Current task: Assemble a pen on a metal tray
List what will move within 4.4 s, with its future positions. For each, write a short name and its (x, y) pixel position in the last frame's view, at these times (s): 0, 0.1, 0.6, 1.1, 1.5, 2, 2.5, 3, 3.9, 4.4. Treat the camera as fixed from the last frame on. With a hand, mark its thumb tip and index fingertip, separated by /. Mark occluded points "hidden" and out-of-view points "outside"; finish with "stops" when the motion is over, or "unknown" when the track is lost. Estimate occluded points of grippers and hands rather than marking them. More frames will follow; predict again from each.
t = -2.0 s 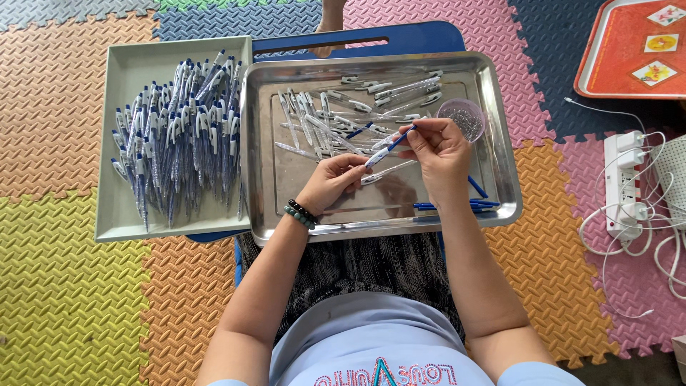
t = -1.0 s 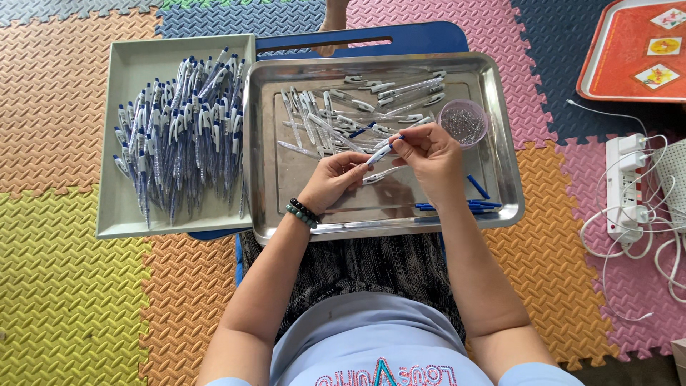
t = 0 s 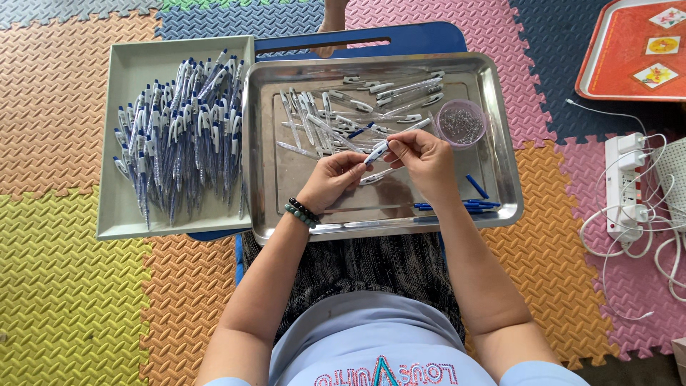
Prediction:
clear pen barrel with white clip: (364, 163) (365, 162) (346, 141) (202, 128) hidden hidden hidden hidden hidden hidden
blue pen plunger: (387, 143) (388, 141) (362, 112) hidden hidden hidden hidden hidden hidden hidden
clear pen barrel with white clip: (387, 172) (387, 172) (387, 172) (387, 172) (387, 172) (389, 169) (346, 160) (358, 158) (356, 158) (351, 157)
small metal spring: hidden hidden hidden hidden hidden hidden (458, 123) (383, 133) (377, 139) hidden
left hand: (365, 167)/(371, 159) (366, 166)/(372, 158) (345, 156)/(347, 133) (217, 136)/(205, 113) (246, 129)/(230, 107) (374, 187)/(365, 174) (349, 135)/(347, 130) (371, 157)/(371, 140) (370, 154)/(372, 140) (353, 147)/(357, 133)
right hand: (390, 140)/(389, 139) (391, 140)/(390, 136) (413, 147)/(413, 141) (433, 146)/(433, 142) (482, 128)/(485, 126) (446, 129)/(448, 123) (458, 118)/(461, 112) (386, 129)/(389, 120) (380, 140)/(381, 136) (428, 169)/(430, 157)

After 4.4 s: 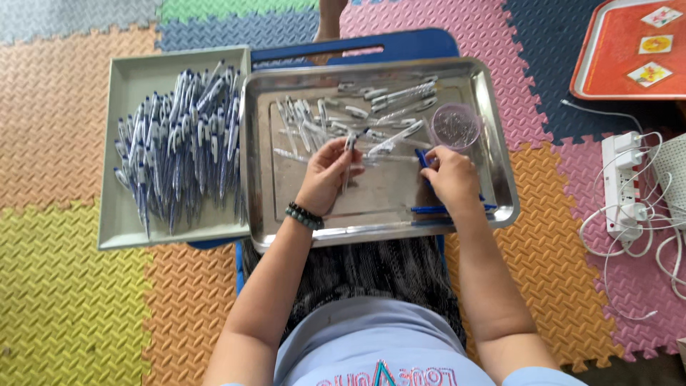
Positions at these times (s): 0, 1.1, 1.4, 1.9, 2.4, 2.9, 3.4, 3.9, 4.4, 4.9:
clear pen barrel with white clip: (347, 162) (356, 171) (356, 170) (359, 170) (355, 178) (356, 178) (357, 174) (354, 175) (356, 168) (362, 179)
blue ink refill: (426, 166) (413, 129) (407, 129) (396, 135) (396, 133) (400, 130) (397, 133) (372, 153) hidden hidden
left hand: (350, 153)/(353, 138) (364, 163)/(367, 147) (369, 166)/(371, 148) (362, 168)/(371, 153) (363, 166)/(372, 151) (365, 167)/(373, 151) (365, 166)/(372, 150) (363, 164)/(371, 147) (356, 159)/(355, 130) (362, 170)/(363, 143)
right hand: (425, 172)/(426, 160) (421, 122)/(437, 99) (419, 119)/(434, 101) (405, 123)/(415, 104) (405, 119)/(418, 102) (410, 114)/(421, 99) (404, 121)/(415, 104) (382, 137)/(384, 131) (415, 145)/(416, 133) (423, 169)/(425, 167)

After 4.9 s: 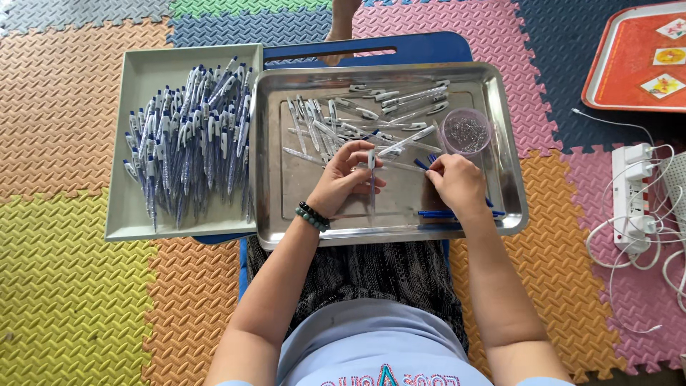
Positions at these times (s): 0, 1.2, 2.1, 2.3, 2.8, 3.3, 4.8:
blue pen plunger: (426, 167) (403, 143) (393, 147) (392, 147) (397, 145) (391, 150) (387, 152)
right hand: (431, 173)/(434, 171) (409, 137)/(420, 125) (395, 145)/(400, 133) (392, 144)/(397, 132) (402, 137)/(403, 129) (396, 141)/(398, 135) (391, 146)/(388, 143)

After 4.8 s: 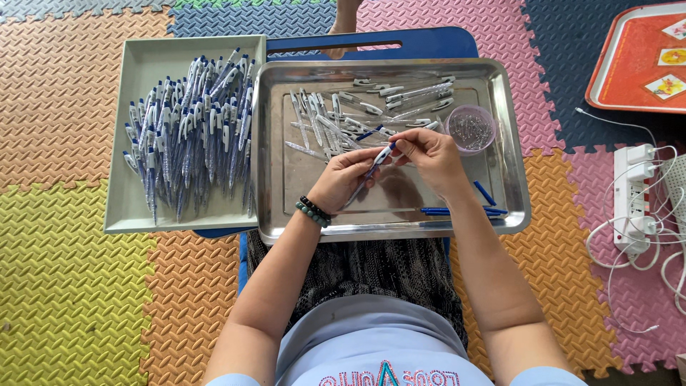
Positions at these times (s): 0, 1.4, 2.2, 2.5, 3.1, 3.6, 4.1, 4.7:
clear pen barrel with white clip: (368, 174) (222, 123) hidden hidden hidden hidden hidden hidden
clear pen barrel with white clip: hidden (396, 159) (368, 144) (373, 153) (384, 167) (385, 169) (382, 162) (387, 171)
blue ink refill: hidden hidden hidden hidden hidden hidden (442, 165) (449, 127)
small metal spring: hidden hidden hidden hidden (438, 120) (399, 136) hidden hidden
left hand: (372, 161)/(383, 148) (226, 127)/(227, 105) (379, 152)/(384, 146) (378, 159)/(379, 144) (385, 173)/(388, 148) (389, 177)/(391, 150) (386, 170)/(387, 148) (391, 182)/(394, 162)
right hand: (396, 140)/(393, 137) (441, 154)/(443, 151) (413, 174)/(409, 167) (457, 138)/(460, 132) (434, 125)/(438, 115) (400, 135)/(408, 129) (441, 158)/(442, 156) (459, 117)/(482, 101)

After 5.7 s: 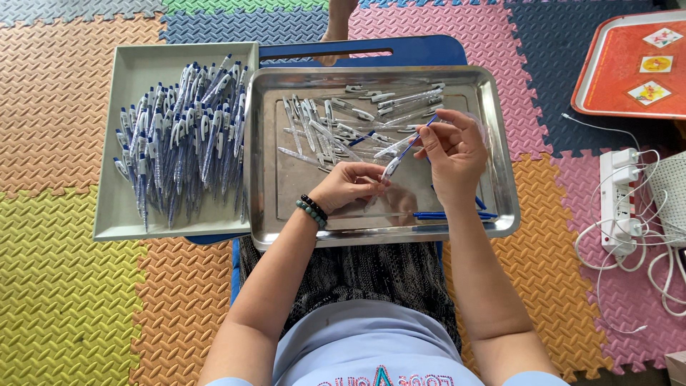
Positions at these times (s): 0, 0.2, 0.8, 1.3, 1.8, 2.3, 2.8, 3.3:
clear pen barrel with white clip: (383, 179) (382, 173) (319, 141) (321, 136) (348, 153) (362, 170) stops
blue pen plunger: (361, 138) (361, 138) (359, 139) (380, 122) (367, 155) (398, 135) (392, 140) (388, 141)
left hand: (386, 191)/(389, 171) (383, 186)/(387, 165) (311, 133)/(311, 115) (319, 134)/(319, 119) (361, 154)/(358, 150) (366, 163)/(376, 157) (368, 172)/(379, 161) (370, 168)/(378, 156)
right hand: (424, 129)/(440, 112) (415, 124)/(428, 107) (366, 140)/(368, 139) (384, 117)/(380, 117) (365, 153)/(367, 150) (404, 130)/(413, 121) (401, 126)/(403, 120) (392, 132)/(395, 125)

